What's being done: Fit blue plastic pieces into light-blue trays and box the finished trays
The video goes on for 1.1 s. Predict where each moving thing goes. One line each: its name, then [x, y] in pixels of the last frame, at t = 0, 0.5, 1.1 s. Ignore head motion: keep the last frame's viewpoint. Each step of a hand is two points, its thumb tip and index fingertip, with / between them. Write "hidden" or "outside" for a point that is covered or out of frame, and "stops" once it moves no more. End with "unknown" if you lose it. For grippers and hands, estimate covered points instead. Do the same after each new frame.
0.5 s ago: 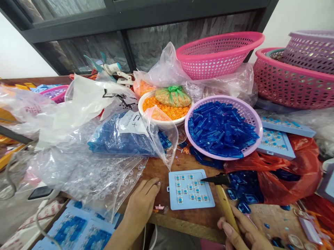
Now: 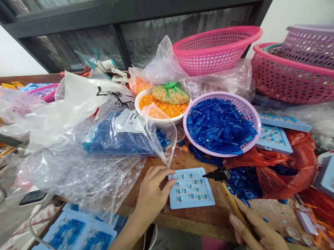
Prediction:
small hammer with black head and wooden handle: hidden [210, 186] [194, 188]
left hand: [167, 178]/[170, 174] [180, 179]/[183, 174] [172, 180]/[176, 174]

